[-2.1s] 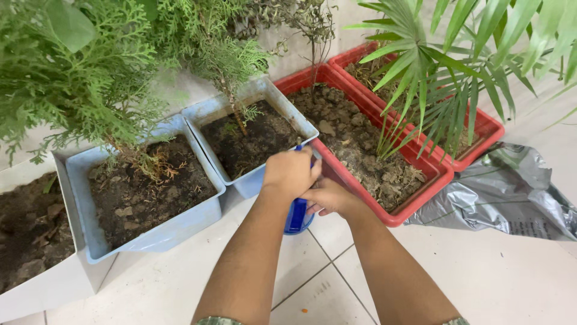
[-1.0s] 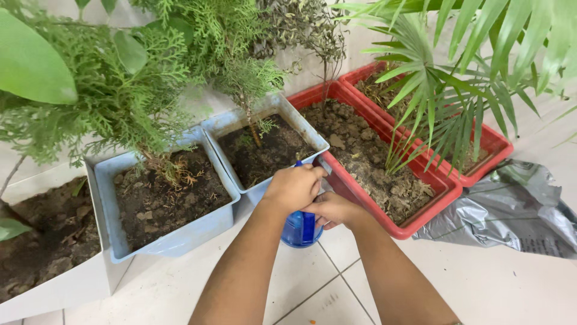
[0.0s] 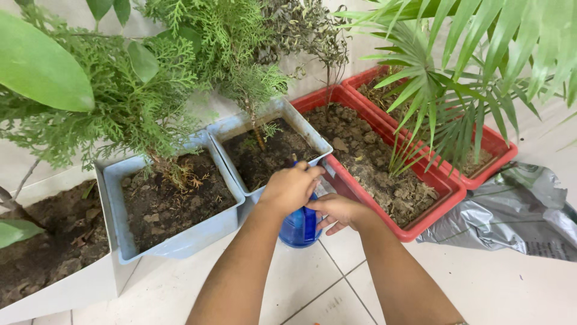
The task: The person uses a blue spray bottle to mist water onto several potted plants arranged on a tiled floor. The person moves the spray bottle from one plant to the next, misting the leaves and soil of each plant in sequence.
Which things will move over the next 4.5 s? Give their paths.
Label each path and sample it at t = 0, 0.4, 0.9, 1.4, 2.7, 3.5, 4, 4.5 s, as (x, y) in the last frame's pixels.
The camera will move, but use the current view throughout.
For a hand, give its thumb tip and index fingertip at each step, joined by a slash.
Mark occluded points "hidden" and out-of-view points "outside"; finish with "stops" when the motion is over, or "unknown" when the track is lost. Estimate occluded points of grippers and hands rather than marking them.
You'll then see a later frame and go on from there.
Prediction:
left hand: (316, 182)/(322, 172) (337, 137)/(333, 116) (309, 190)/(315, 175) (332, 145)/(330, 123) (314, 186)/(313, 174) (331, 159)/(328, 138) (323, 175)/(324, 165) (331, 161)/(329, 142)
right hand: (306, 204)/(307, 212) (306, 199)/(309, 212) (306, 205)/(310, 211) (305, 201)/(310, 211) (307, 202)/(313, 209) (307, 202)/(315, 210) (308, 204)/(320, 209) (309, 202)/(316, 212)

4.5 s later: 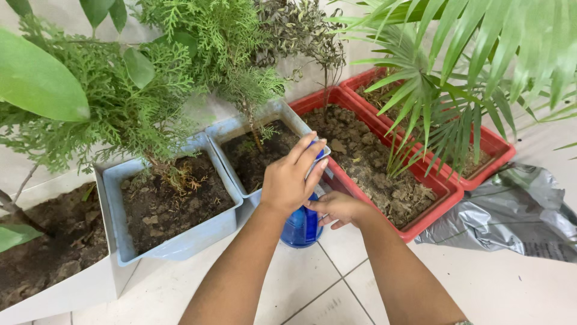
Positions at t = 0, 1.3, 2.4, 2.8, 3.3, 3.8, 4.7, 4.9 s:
blue spray bottle: (301, 218) (295, 225) (303, 235) (303, 241) (295, 240) (293, 235) (298, 230) (294, 233)
left hand: (325, 163)/(323, 144) (290, 171)/(285, 190) (298, 181)/(295, 196) (294, 180)/(295, 200) (288, 188)/(285, 199) (288, 189)/(287, 200) (293, 177)/(291, 198) (289, 186)/(286, 200)
right hand: (305, 204)/(313, 213) (277, 179)/(283, 186) (287, 178)/(295, 185) (284, 176)/(294, 184) (278, 183)/(282, 191) (281, 182)/(285, 198) (285, 175)/(291, 192) (282, 181)/(285, 198)

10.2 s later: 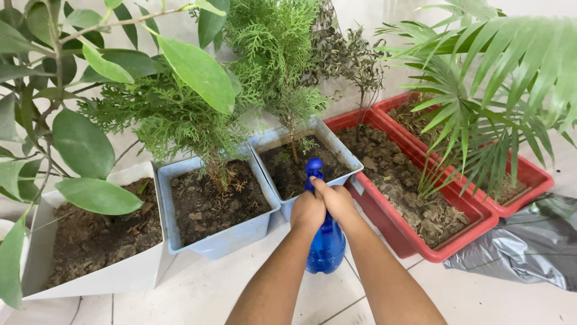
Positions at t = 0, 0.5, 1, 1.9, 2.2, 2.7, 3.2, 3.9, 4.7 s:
left hand: (319, 185)/(317, 203) (317, 187)/(313, 202) (319, 192)/(313, 203) (320, 187)/(315, 204) (317, 193)/(313, 204) (324, 188)/(317, 200) (328, 169)/(322, 190) (323, 171)/(319, 192) (321, 179)/(316, 194)
right hand: (316, 180)/(320, 197) (314, 178)/(317, 197) (315, 184)/(316, 202) (316, 181)/(319, 199) (314, 185)/(317, 205) (318, 174)/(323, 199) (327, 167)/(319, 184) (321, 169)/(319, 187) (320, 175)/(315, 188)

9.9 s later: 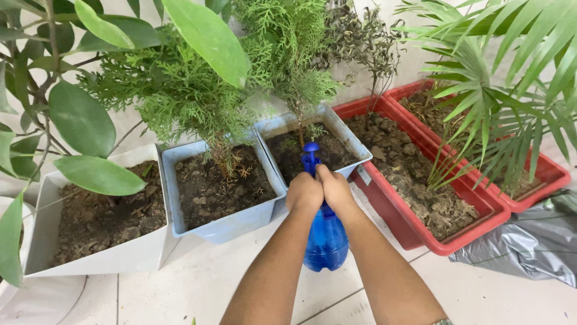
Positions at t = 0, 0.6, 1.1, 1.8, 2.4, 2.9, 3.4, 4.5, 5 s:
blue spray bottle: (323, 220) (328, 223) (318, 198) (315, 208) (308, 211) (314, 214) (316, 214) (317, 221) (323, 218)
left hand: (319, 172)/(312, 184) (326, 174)/(317, 186) (331, 137)/(320, 164) (327, 159)/(321, 177) (322, 154)/(315, 176) (323, 152)/(317, 178) (323, 157)/(317, 177) (319, 163)/(314, 178) (329, 157)/(321, 178)
right hand: (319, 164)/(315, 181) (327, 169)/(322, 185) (338, 138)/(321, 152) (327, 155)/(313, 175) (320, 158)/(311, 171) (322, 157)/(315, 174) (322, 158)/(315, 175) (318, 161)/(310, 174) (331, 157)/(322, 175)

